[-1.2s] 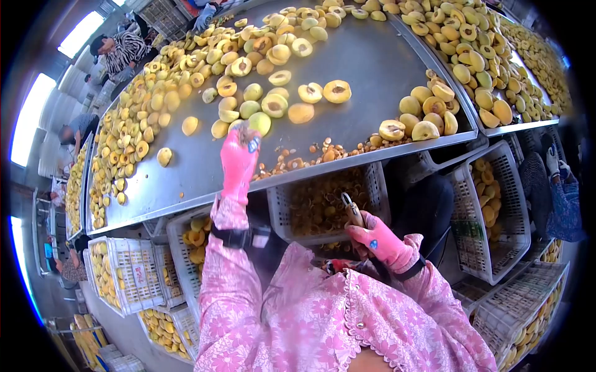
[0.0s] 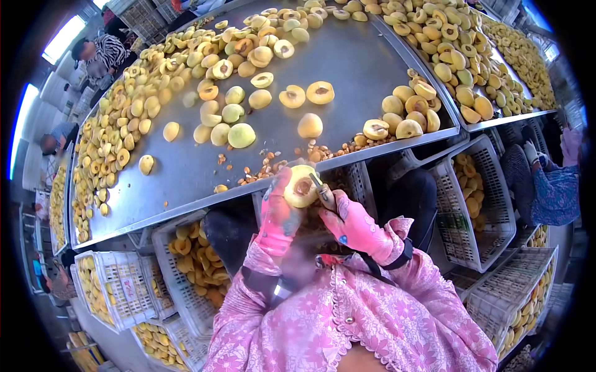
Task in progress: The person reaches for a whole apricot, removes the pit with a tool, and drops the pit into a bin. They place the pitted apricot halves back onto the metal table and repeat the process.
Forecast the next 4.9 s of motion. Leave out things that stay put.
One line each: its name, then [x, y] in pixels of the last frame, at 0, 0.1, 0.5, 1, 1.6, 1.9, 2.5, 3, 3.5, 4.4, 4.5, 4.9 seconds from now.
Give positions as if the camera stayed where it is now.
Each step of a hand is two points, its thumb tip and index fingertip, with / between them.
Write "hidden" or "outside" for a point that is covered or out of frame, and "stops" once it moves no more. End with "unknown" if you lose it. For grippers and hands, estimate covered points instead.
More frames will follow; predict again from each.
wooden-handled pitting tool: [324, 193] [324, 195] [323, 205] [317, 207] [316, 212] [316, 212] [328, 213] [319, 221] [320, 201] [339, 185] [350, 185] [387, 187]
yellow apricot half: [301, 186] [301, 189] [309, 195] [307, 197] [308, 198] [309, 196] [268, 201] hidden hidden hidden hidden hidden
greenish apricot half: [241, 136] [241, 136] [241, 136] [241, 136] [241, 136] [241, 136] [241, 136] [244, 131] [268, 158] [311, 169] [310, 150] [366, 73]
brown apricot pit: [303, 186] [304, 189] [307, 198] hidden hidden hidden [322, 196] hidden hidden hidden hidden hidden
left hand: [282, 170]/[297, 163] [283, 172]/[298, 166] [295, 176]/[305, 173] [303, 179]/[309, 177] [305, 181]/[309, 180] [306, 182]/[312, 178] [253, 184]/[258, 177] [242, 140]/[231, 123] [244, 146]/[271, 143] [288, 163]/[307, 154] [288, 140]/[303, 136] [365, 68]/[353, 64]
right hand: [323, 214]/[329, 207] [322, 217]/[328, 208] [318, 224]/[323, 209] [321, 227]/[323, 217] [316, 229]/[319, 228] [314, 230]/[322, 233] [328, 233]/[329, 232] [319, 234]/[322, 231] [318, 219]/[319, 212] [332, 201]/[330, 195] [341, 199]/[340, 195] [380, 196]/[376, 193]

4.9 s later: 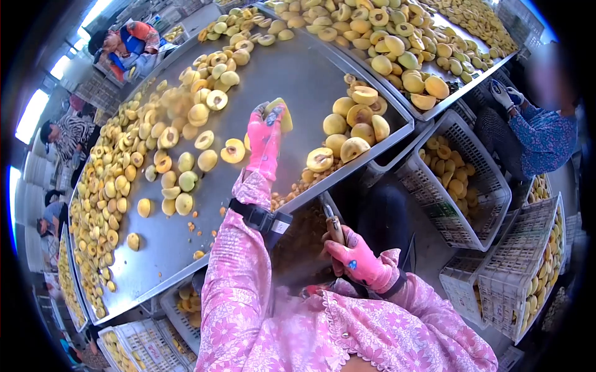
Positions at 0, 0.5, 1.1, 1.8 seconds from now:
wooden-handled pitting tool: [334, 228] [339, 215] [343, 205] [340, 205]
greenish apricot half: [280, 115] [319, 110] stops
yellow apricot half: [334, 125] [339, 124] [307, 121] hidden
left hand: [281, 108]/[271, 105] [334, 130]/[344, 112] [306, 124]/[310, 114] [342, 145]/[351, 125]
right hand: [327, 241]/[326, 235] [335, 227]/[332, 225] [340, 217]/[336, 218] [337, 216]/[335, 218]

